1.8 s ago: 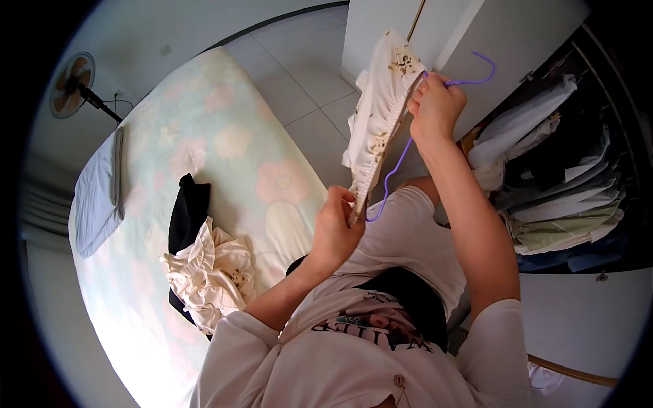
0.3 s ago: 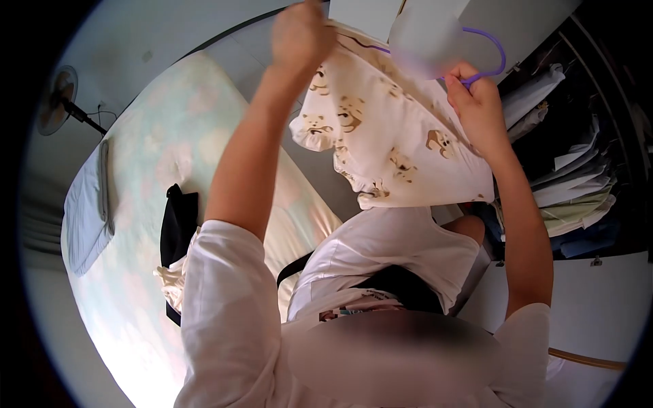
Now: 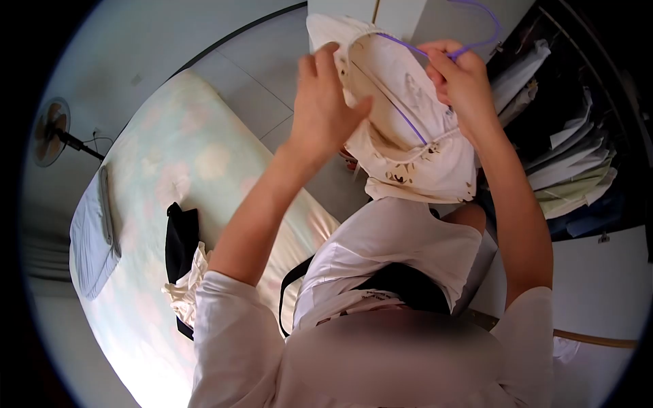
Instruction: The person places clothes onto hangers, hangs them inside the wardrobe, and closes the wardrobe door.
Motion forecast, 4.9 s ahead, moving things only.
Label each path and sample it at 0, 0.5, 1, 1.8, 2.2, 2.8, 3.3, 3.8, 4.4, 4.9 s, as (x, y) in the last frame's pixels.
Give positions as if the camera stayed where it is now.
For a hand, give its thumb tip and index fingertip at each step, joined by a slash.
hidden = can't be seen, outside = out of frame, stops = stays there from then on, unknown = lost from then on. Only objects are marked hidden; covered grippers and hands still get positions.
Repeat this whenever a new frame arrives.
purple plastic hanger: (428, 58) (395, 65) (451, 5) (442, 58) (442, 79) (440, 78) (428, 67) (405, 98) (393, 118) (391, 128)
cream bear-print shorts: (398, 128) (360, 117) (401, 124) (370, 138) (369, 142) (391, 116) (427, 147) (370, 136) (356, 159) (357, 158)
cream bear-print top with lace collar: (186, 288) (186, 288) (186, 288) (200, 296) (189, 275) (218, 78) (306, 39) (194, 128) (197, 198) (204, 207)
left hand: (365, 94)/(347, 60) (462, 152)/(453, 143) (323, 11)/(306, 4) (212, 289)/(183, 299) (158, 231)/(161, 236) (149, 20)/(167, 16) outside (71, 102)/(66, 96) (240, 231)/(224, 226) (163, 279)/(164, 275)
right hand: (434, 53)/(420, 55) (393, 59)/(376, 64) (449, 1)/(429, 0) (467, 58)/(454, 55) (460, 75)/(448, 72) (465, 78)/(454, 76) (397, 92)/(401, 70) (407, 120)/(410, 110) (404, 133)/(404, 130) (405, 142)/(399, 139)

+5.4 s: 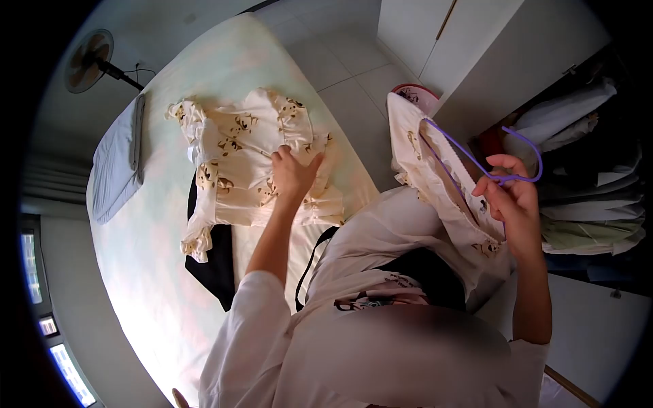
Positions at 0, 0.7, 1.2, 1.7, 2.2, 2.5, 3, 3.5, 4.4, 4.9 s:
purple plastic hanger: (484, 173) (472, 169) (469, 169) (447, 172) (440, 179) (443, 180) (447, 185) (446, 189) (495, 156) (511, 145)
cream bear-print shorts: (444, 184) (429, 183) (428, 187) (420, 190) (417, 197) (417, 197) (424, 200) (424, 199) (444, 203) (457, 212)
cream bear-print top with lace collar: (255, 163) (254, 165) (249, 169) (247, 171) (239, 169) (241, 170) (241, 168) (257, 123) (528, 165) (482, 173)
left hand: (313, 158)/(285, 151) (234, 137)/(246, 132) (229, 160)/(226, 156) (198, 153)/(204, 148) (188, 148)/(195, 141) (204, 169)/(199, 165) (204, 149)/(205, 150) (219, 52)/(235, 52) (515, 168)/(550, 146) (409, 126)/(432, 106)
right hand: (494, 185)/(491, 164) (495, 177)/(486, 180) (488, 172)/(479, 171) (465, 173)/(462, 172) (457, 176)/(458, 177) (460, 180)/(462, 181) (463, 186)/(466, 188) (458, 187)/(457, 185) (457, 171)/(460, 143) (487, 200)/(495, 171)

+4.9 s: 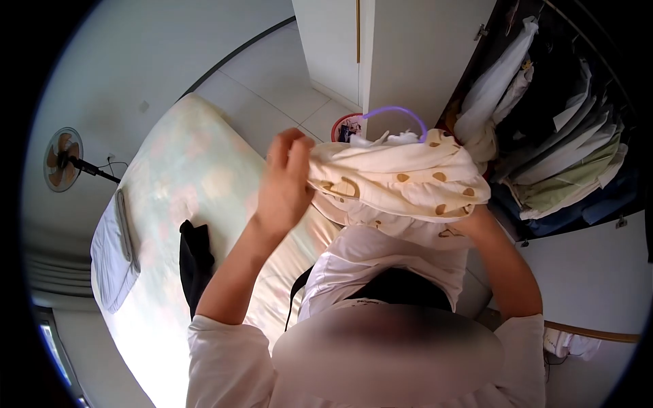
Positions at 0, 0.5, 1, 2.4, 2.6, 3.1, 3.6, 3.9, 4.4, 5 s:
purple plastic hanger: (422, 138) (498, 114) (500, 155) (335, 61) (349, 62) (391, 61) (478, 75) (549, 119) (601, 164) (602, 172)
cream bear-print shorts: (393, 224) (423, 222) (417, 235) (334, 104) (348, 106) (382, 97) (459, 113) (523, 145) (568, 173) (566, 168)
cream bear-print top with lace collar: (398, 178) (386, 155) (394, 198) (395, 158) (399, 167) (476, 152) (421, 162) (471, 174) (483, 180) (538, 144)
left hand: (307, 168)/(312, 144) (281, 175)/(275, 165) (303, 213)/(298, 185) (213, 136)/(239, 108) (220, 133)/(251, 107) (254, 109)/(278, 95) (314, 79)/(338, 70) (389, 89)/(408, 78) (410, 145)/(414, 143) outside
right hand: (416, 201)/(419, 170) (466, 172)/(474, 148) (456, 182)/(462, 154) (531, 144)/(518, 132) (500, 149)/(487, 144) (629, 167)/(626, 165) (576, 150)/(579, 125) (549, 121)/(544, 126) (606, 164)/(600, 169) (606, 176)/(602, 183)

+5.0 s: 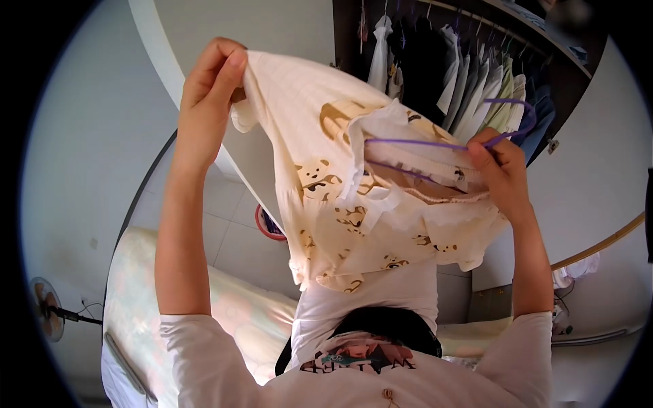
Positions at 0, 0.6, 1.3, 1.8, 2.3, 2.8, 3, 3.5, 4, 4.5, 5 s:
purple plastic hanger: (467, 148) (513, 60) (482, 93) (484, 96) (473, 115) (432, 114) (408, 108) (389, 87) (385, 47) (370, 22) (367, 9)
cream bear-print shorts: (423, 173) (474, 122) hidden hidden hidden hidden hidden (378, 110) (372, 66) (360, 41) hidden
cream bear-print top with lace collar: (357, 194) (419, 168) (427, 182) (420, 179) (426, 194) (408, 198) (399, 206) (383, 183) (385, 144) (380, 111) (371, 97)
left hand: (241, 52)/(249, 66) (358, 40)/(351, 39) (482, 172)/(480, 174) (415, 200)/(399, 163) (426, 224)/(420, 201) (447, 188)/(439, 181) (432, 172)/(430, 165) (421, 140)/(413, 138) (404, 89)/(398, 83) (341, 193)/(335, 185) (334, 205)/(329, 197)
right hand: (472, 149)/(473, 157) (517, 53)/(512, 60) (475, 87)/(477, 73) (477, 86)/(486, 83) (470, 103)/(478, 102) (434, 123)/(428, 107) (431, 163)/(441, 143) (416, 165)/(417, 174) (411, 92)/(411, 104) (393, 59)/(394, 68) (371, 29)/(372, 32)

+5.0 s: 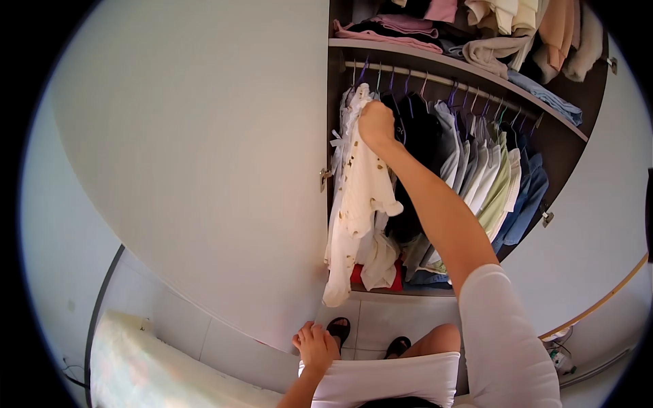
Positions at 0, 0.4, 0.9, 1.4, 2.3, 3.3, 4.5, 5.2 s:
purple plastic hanger: (361, 80) (345, 76) hidden hidden hidden hidden hidden (343, 92)
cream bear-print top with lace collar: (357, 194) (347, 173) (335, 182) stops
left hand: (327, 335)/(320, 327) (323, 331)/(315, 324) (326, 333)/(319, 327) (358, 343)/(355, 333) (386, 350)/(386, 343) outside outside (429, 389)/(426, 377)
right hand: (367, 109)/(367, 112) (347, 102)/(352, 86) (352, 136)/(359, 131) outside outside (310, 374)/(302, 367) outside (448, 396)/(428, 373)

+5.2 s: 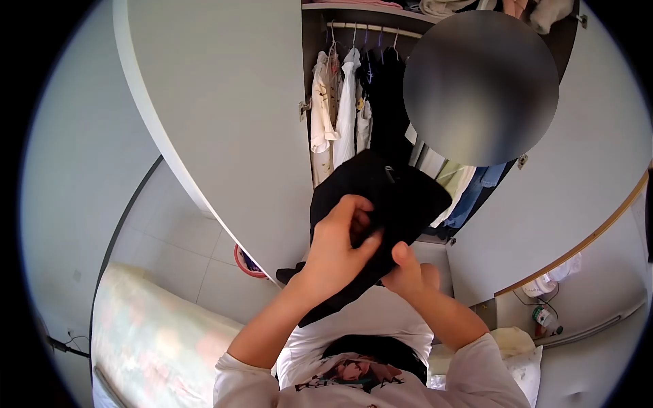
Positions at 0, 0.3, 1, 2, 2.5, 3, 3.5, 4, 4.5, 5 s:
black garment: (377, 214) (355, 203) (354, 202) (347, 208) (349, 220) (350, 223) (350, 215) (353, 204) (347, 210) (355, 222)
thin grey hanger: hidden hidden hidden hidden (461, 82) (463, 85) (461, 223) (385, 199) (332, 221) (330, 244)
left hand: (372, 229)/(366, 210) (305, 146)/(289, 138) (356, 187)/(353, 176) (325, 187)/(337, 190) (328, 198)/(337, 201) (331, 202)/(341, 203) (331, 203)/(346, 201) (351, 221)/(375, 208) (370, 231)/(382, 214) (396, 241)/(372, 213)
right hand: (388, 234)/(370, 212) (418, 170)/(401, 160) (370, 182)/(365, 155) (384, 167)/(381, 165) (455, 96)/(461, 95) (464, 94)/(465, 97) (464, 200)/(463, 202) (395, 197)/(387, 203) (337, 239)/(341, 235) (334, 265)/(339, 261)

